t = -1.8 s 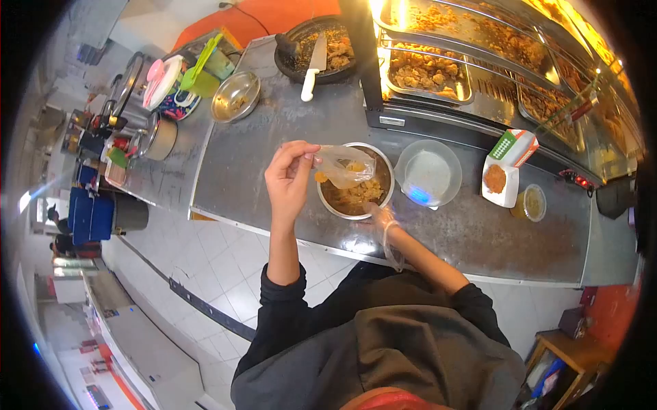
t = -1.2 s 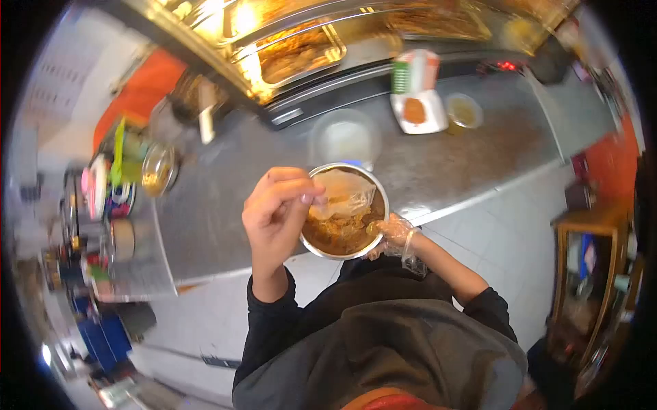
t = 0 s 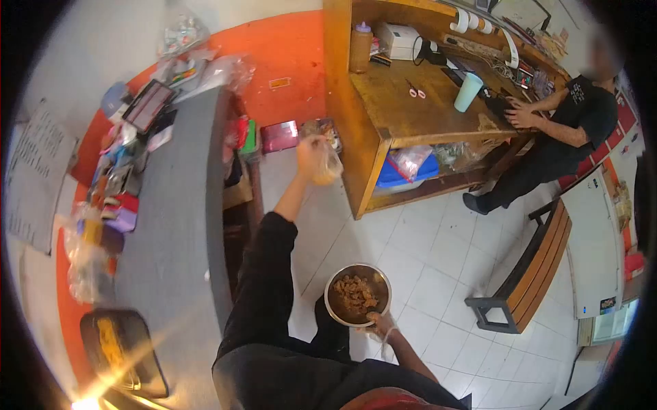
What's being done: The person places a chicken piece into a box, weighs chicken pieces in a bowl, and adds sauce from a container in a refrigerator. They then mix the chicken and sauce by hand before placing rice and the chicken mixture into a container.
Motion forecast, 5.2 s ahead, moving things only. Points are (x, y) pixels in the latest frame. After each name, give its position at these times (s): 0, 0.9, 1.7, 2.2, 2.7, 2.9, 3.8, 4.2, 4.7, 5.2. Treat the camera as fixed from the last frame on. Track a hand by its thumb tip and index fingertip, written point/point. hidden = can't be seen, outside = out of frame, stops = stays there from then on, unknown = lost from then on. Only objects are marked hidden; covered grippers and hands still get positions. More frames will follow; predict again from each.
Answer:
steel mixing bowl of chicken pieces: (358, 295) (330, 319) outside outside hidden hidden hidden hidden hidden hidden
left hand: (322, 140)/(324, 138) (234, 390)/(227, 384) unknown
right hand: (368, 314)/(369, 304) (349, 343)/(342, 331) outside outside unknown

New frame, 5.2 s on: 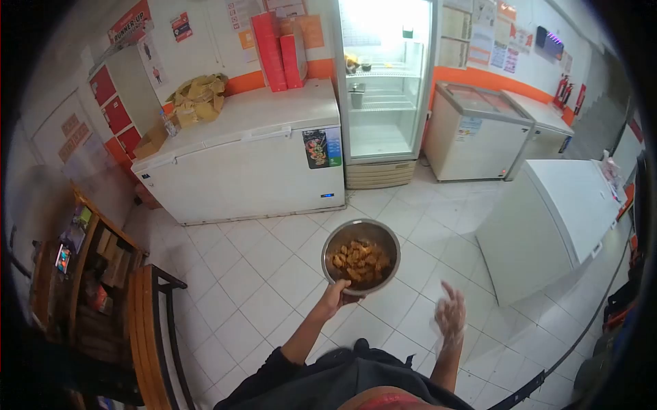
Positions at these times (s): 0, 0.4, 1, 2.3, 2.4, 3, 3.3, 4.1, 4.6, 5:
steel mixing bowl of chicken pieces: (360, 256) (325, 135) (313, 99) stops
glass refrigerator door: (383, 80) (383, 80) (383, 80) (460, 104) (466, 107) (473, 129) stops
steel sauce pan lid: (356, 88) (356, 88) (356, 88) (357, 92) (358, 92) (381, 107) stops
rectangular steel pan of red sauce: (356, 98) (356, 98) (356, 98) (356, 98) (356, 98) (356, 98) (356, 98) (363, 96) (349, 92) (339, 91)
small black-handled ladle: hidden hidden hidden hidden hidden (354, 108) (354, 108) (356, 92) (340, 103) (323, 99)
left hand: (347, 280)/(357, 281) (319, 140)/(326, 146) (334, 110)/(329, 113) (369, 89)/(362, 86) (365, 88)/(360, 87) (384, 108)/(384, 105) (373, 112)/(368, 109) (355, 85)/(355, 86) (328, 95)/(332, 97) (307, 92)/(311, 93)
right hand: (459, 289)/(442, 284) (407, 171)/(396, 170) (409, 115)/(404, 115) (419, 75)/(424, 74) (422, 75)/(426, 75) (398, 80)/(397, 81) (379, 92)/(378, 95) (365, 91)/(367, 95) (354, 89)/(355, 90) (344, 87)/(345, 88)

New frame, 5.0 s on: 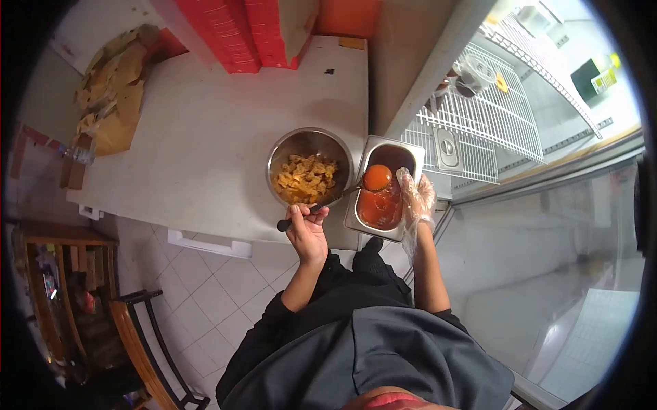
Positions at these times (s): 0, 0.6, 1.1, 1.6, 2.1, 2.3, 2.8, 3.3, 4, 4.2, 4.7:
rectangular steel pan of red sauce: (385, 188) (379, 188) (381, 188) (384, 188) (383, 185) (378, 187) (376, 188) (388, 187) (440, 140) (427, 129) (415, 126)
small black-handled ladle: (337, 199) (288, 202) (292, 201) (309, 196) (337, 209) (320, 200) (289, 199) (272, 189) (409, 140) stops
left hand: (290, 208)/(302, 211) (285, 225)/(287, 223) (294, 223)/(294, 220) (274, 206)/(285, 211) (304, 215)/(314, 218) (279, 213)/(291, 216) (288, 221)/(290, 219) (245, 208)/(253, 209) (359, 206)/(364, 187) (333, 194)/(331, 180) (293, 188)/(277, 194)
right hand: (403, 175)/(404, 172) (398, 172)/(401, 169) (401, 173)/(403, 171) (401, 174)/(403, 176) (401, 171)/(402, 173) (398, 169)/(400, 172) (396, 171)/(398, 167) (399, 175)/(400, 172) (435, 137)/(434, 138) (422, 126)/(422, 124) (436, 155)/(438, 142)

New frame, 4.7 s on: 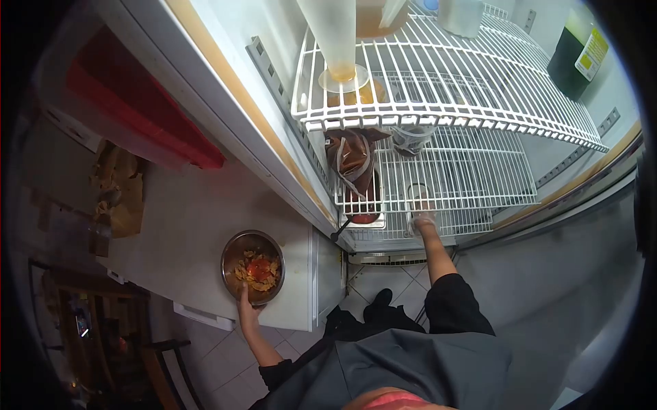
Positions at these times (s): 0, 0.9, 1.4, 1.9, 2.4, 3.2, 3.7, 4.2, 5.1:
steel mixing bowl of chicken pieces: (253, 268) (266, 276) (313, 345) (337, 329) (341, 327) (313, 334) (330, 356) outside outside
glass refrigerator door: (554, 292) (554, 292) (525, 343) (463, 223) (369, 175) hidden hidden hidden hidden
steel sauce pan lid: (420, 205) (315, 235) (315, 235) (315, 235) hidden hidden hidden hidden hidden
left hand: (241, 283)/(239, 284) (249, 307)/(256, 296) (274, 342)/(294, 333) (318, 309)/(329, 308) (335, 306)/(353, 311) (329, 318)/(336, 330) (339, 341)/(343, 352) outside outside
right hand: (414, 213)/(415, 198) (378, 223)/(384, 219) outside (453, 314)/(468, 324) (333, 329)/(344, 334) (318, 329)/(328, 350) (335, 347)/(340, 362) outside outside

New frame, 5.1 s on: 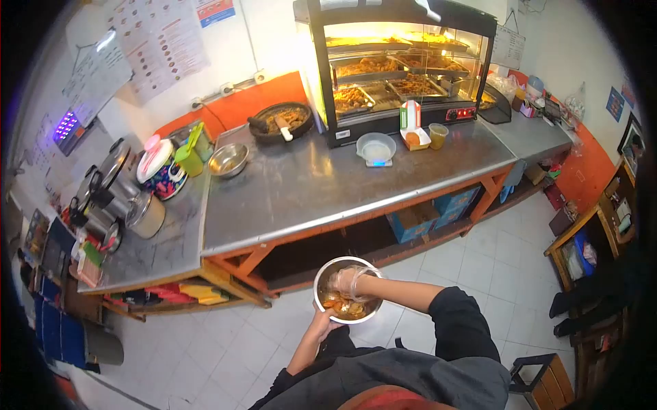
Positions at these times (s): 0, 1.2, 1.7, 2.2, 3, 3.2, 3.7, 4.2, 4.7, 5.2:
steel mixing bowl of chicken pieces: (348, 290) (329, 169) stops
left hand: (336, 312)/(328, 296) (322, 181)/(325, 182) (322, 181)/(325, 182) (322, 180)/(326, 182) (323, 179)/(326, 180) (323, 177)/(326, 178) (319, 177)/(322, 178) (319, 175)/(319, 177) stops
right hand: (343, 292)/(338, 288) (335, 168)/(327, 165) (336, 175)/(327, 167) (334, 167)/(321, 160) (335, 171)/(325, 167) (336, 173)/(319, 163) (328, 174)/(324, 169) (334, 171)/(321, 161) (328, 176)/(321, 171) (325, 177)/(321, 173)

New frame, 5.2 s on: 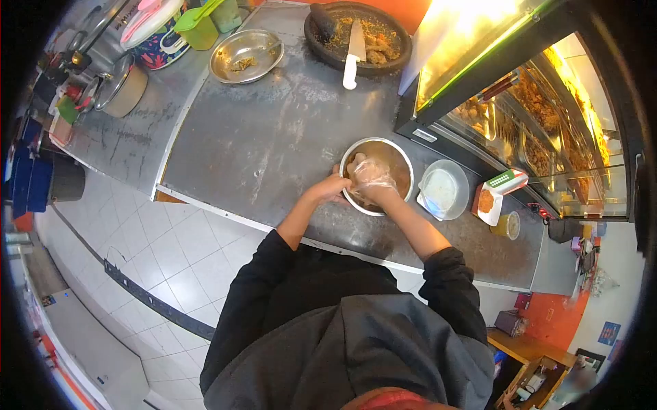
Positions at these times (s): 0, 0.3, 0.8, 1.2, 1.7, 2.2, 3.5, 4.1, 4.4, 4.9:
left hand: (350, 188)/(346, 167) (351, 188)/(347, 166) (351, 189)/(346, 167) (351, 189)/(347, 168) (385, 196)/(378, 177) (394, 198)/(394, 194) (366, 202)/(367, 197) (345, 196)/(344, 189) (337, 196)/(337, 189) (333, 199)/(332, 193)
right hand: (358, 187)/(357, 173) (375, 186)/(370, 162) (377, 190)/(370, 166) (377, 181)/(371, 160) (375, 188)/(379, 169) (378, 179)/(389, 167) (374, 180)/(377, 180) (382, 177)/(382, 171) (375, 174)/(367, 168) (377, 184)/(377, 169)

